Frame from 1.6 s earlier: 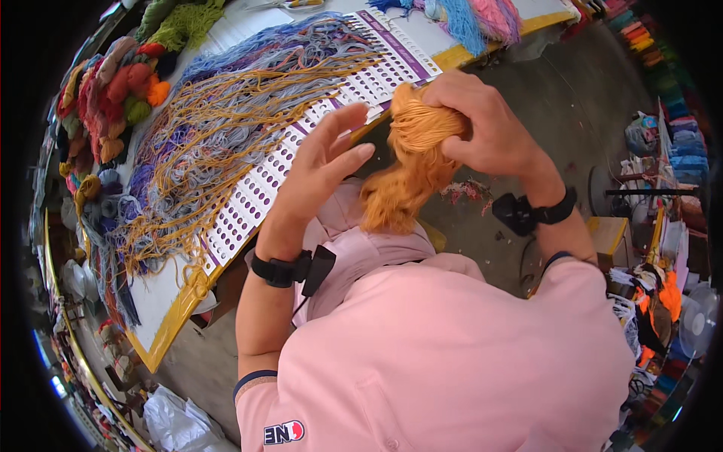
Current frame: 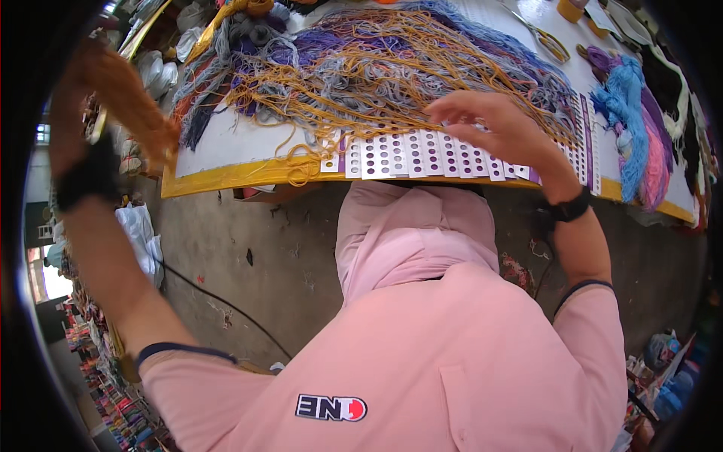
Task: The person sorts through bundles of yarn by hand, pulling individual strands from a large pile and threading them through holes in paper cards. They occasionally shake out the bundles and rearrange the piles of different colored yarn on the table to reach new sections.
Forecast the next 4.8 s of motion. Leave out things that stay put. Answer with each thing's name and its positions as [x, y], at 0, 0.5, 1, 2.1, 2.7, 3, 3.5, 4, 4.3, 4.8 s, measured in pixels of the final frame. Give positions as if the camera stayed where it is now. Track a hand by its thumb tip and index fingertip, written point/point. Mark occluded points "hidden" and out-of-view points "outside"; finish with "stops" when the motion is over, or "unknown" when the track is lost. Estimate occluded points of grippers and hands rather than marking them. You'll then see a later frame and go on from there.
orange yarn skein: [127, 99] [206, 132] [243, 146] [196, 104] [247, 121] [238, 125] [239, 123] [243, 121] [241, 120] [250, 119]
left hand: [127, 39]/[130, 41] [261, 132]/[267, 137] [330, 162]/[318, 163] [225, 96]/[239, 85] [288, 125]/[303, 119] [284, 134]/[293, 125] [296, 142]/[296, 129] [295, 145]/[296, 130] [294, 144]/[295, 128] [285, 139]/[289, 123]
right hand: [446, 132]/[434, 115] [328, 85]/[317, 79] [345, 140]/[333, 145] [309, 126]/[310, 122] [296, 137]/[299, 136] [304, 129]/[303, 135] [306, 134]/[311, 141] [309, 133]/[312, 140] [308, 136]/[314, 139] [304, 134]/[308, 139]

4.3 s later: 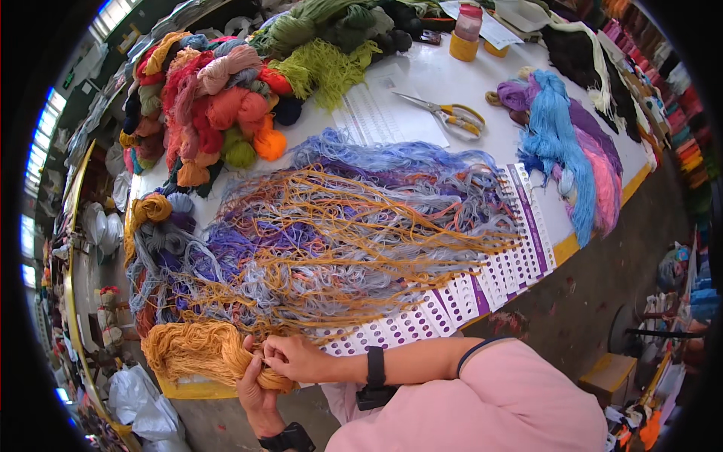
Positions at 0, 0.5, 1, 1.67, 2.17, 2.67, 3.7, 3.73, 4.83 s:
orange yarn skein: [206, 353] [212, 349] [206, 348] [203, 349] [201, 349] [201, 353] [198, 378] [199, 379] [149, 365]
left hand: [260, 359]/[253, 336] [250, 355]/[244, 332] [260, 359]/[247, 336] [261, 363]/[248, 341] [258, 362]/[244, 338] [252, 367]/[244, 342] [256, 371]/[233, 344] [256, 371]/[233, 344] [91, 373]/[92, 367]
right hand: [269, 354]/[275, 352] [264, 349]/[269, 350] [264, 351]/[272, 351] [267, 356]/[275, 355] [264, 354]/[272, 355] [266, 352]/[271, 358] [271, 361]/[275, 363] [271, 361]/[274, 364] [572, 106]/[576, 117]

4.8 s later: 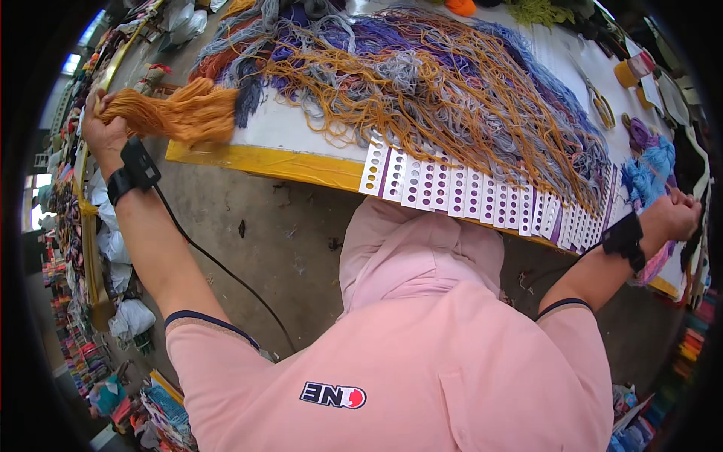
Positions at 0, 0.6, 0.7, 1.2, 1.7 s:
orange yarn skein: [172, 113] [259, 133] [260, 132] [260, 130] [233, 115]
left hand: [100, 95]/[106, 90] [360, 155]/[361, 154] [363, 152]/[364, 151] [355, 147]/[354, 143] [195, 82]/[198, 80]
right hand: [675, 158]/[673, 167] [380, 153]/[383, 150] [379, 155]/[382, 151] [381, 154]/[387, 152] [382, 152]/[386, 157]

